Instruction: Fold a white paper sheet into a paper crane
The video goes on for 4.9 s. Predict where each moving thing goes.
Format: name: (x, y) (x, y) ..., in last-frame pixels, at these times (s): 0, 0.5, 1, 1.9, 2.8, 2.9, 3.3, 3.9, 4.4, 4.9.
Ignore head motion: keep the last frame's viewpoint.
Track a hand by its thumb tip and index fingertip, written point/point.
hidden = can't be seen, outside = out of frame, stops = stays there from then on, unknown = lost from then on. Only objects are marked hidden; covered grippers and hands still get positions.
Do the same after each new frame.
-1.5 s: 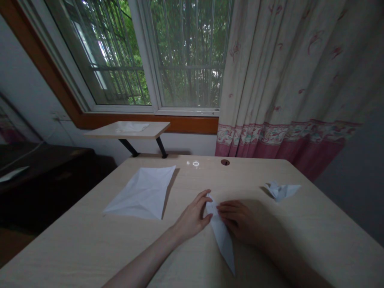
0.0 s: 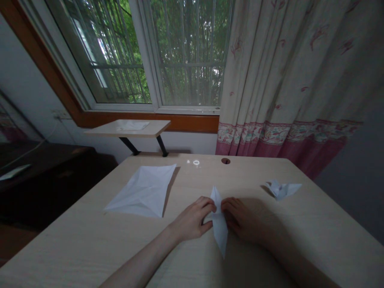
white folded paper crane: (218, 222) (217, 203) (218, 204) (218, 208) (217, 207) (217, 207) (217, 206) (217, 206) (218, 202) (217, 200)
left hand: (210, 224)/(218, 216) (214, 214)/(218, 214) (214, 212)/(215, 217) (215, 211)/(218, 199) (215, 213)/(217, 199) (215, 213)/(217, 199) (215, 213)/(217, 199) (218, 218)/(216, 201) (216, 214)/(217, 197) (215, 209)/(214, 204)
right hand: (229, 219)/(220, 214) (230, 215)/(223, 216) (225, 211)/(222, 214) (227, 211)/(216, 200) (225, 214)/(218, 202) (224, 214)/(218, 202) (222, 214)/(217, 200) (225, 207)/(222, 204) (223, 206)/(225, 212) (225, 208)/(224, 210)

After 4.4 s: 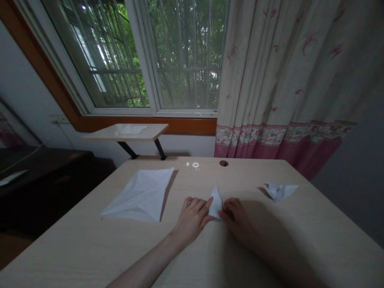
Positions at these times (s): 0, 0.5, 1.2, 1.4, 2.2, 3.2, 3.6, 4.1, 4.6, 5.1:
white folded paper crane: (215, 205) (214, 203) (215, 207) (215, 207) (215, 209) (216, 208) (219, 209) (219, 208) (219, 213) (221, 216)
left hand: (214, 217)/(215, 200) (213, 212)/(212, 207) (212, 212)/(211, 217) (211, 212)/(211, 217) (215, 214)/(213, 220) (217, 215)/(213, 217) (214, 218)/(218, 213) (212, 214)/(213, 202) (210, 210)/(214, 205) (218, 220)/(220, 220)
right hand: (221, 209)/(223, 215) (223, 211)/(222, 213) (225, 212)/(218, 210) (225, 212)/(220, 211) (218, 223)/(217, 219) (219, 226)/(212, 209) (222, 219)/(218, 212) (223, 211)/(224, 216) (224, 211)/(224, 215) (222, 219)/(224, 221)

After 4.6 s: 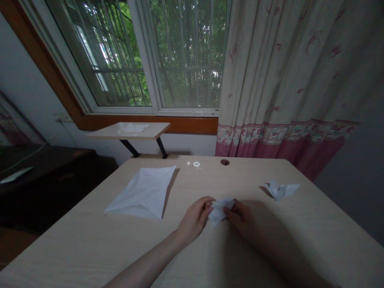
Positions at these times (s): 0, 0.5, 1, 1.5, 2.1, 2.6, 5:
white folded paper crane: (220, 210) (223, 213) (220, 218) (218, 216) (217, 214) (217, 200) (219, 201)
left hand: (211, 208)/(215, 203) (219, 217)/(221, 217) (216, 212)/(217, 217) (215, 215)/(212, 217) (210, 205)/(209, 214) (203, 194)/(204, 199) (207, 201)/(205, 194)
right hand: (225, 209)/(225, 213) (223, 216)/(225, 218) (223, 216)/(224, 220) (223, 209)/(228, 217) (227, 211)/(228, 215) (233, 196)/(231, 207) (234, 199)/(232, 192)

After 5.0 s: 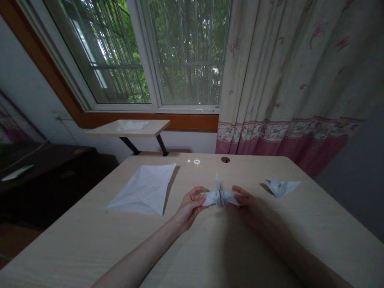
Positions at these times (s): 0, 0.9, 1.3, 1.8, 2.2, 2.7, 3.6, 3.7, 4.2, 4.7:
white folded paper crane: (220, 198) (216, 201) (218, 204) (220, 209) (221, 209) (221, 212) (217, 214) stops
left hand: (208, 198)/(205, 191) (206, 199)/(207, 200) (209, 201)/(210, 203) (213, 206)/(214, 207) (213, 207)/(214, 208) stops
right hand: (234, 196)/(233, 189) (227, 200)/(223, 205) (235, 194)/(231, 198) (228, 201)/(226, 202) (229, 203)/(224, 201) (227, 208)/(224, 207) (232, 207)/(225, 205) (231, 209)/(223, 208) (234, 212)/(224, 210) (232, 214)/(229, 218)

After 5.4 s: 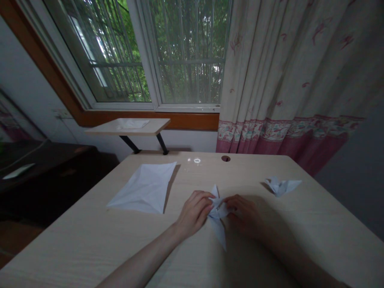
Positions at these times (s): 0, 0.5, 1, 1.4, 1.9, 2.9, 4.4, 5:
right hand: (234, 213)/(226, 211) (233, 213)/(225, 208) (230, 208)/(226, 206) (227, 206)/(224, 203) (229, 206)/(228, 209) (227, 206)/(225, 210) (238, 196)/(231, 190) (235, 195)/(231, 193)

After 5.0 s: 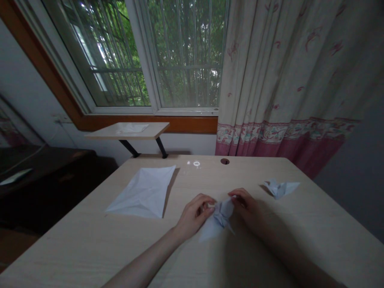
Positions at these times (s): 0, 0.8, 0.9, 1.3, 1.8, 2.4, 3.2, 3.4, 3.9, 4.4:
white folded paper crane: (220, 218) (219, 205) (218, 205) (223, 210) (224, 206) (269, 205) (281, 202) stops
left hand: (214, 209)/(215, 205) (202, 196)/(200, 192) (201, 196)/(199, 191) (203, 196)/(206, 197) (207, 197)/(210, 198) (251, 218)/(252, 223) (258, 200)/(260, 204) (259, 197)/(260, 202) (256, 194)/(257, 198) (213, 179)/(215, 182)
right hand: (235, 198)/(231, 197) (238, 200)/(232, 191) (234, 202)/(229, 195) (229, 206)/(227, 200) (234, 203)/(236, 210) (276, 206)/(278, 212) (289, 204)/(289, 210) (287, 204)/(287, 203) (290, 200)/(292, 196) (269, 182)/(265, 174)

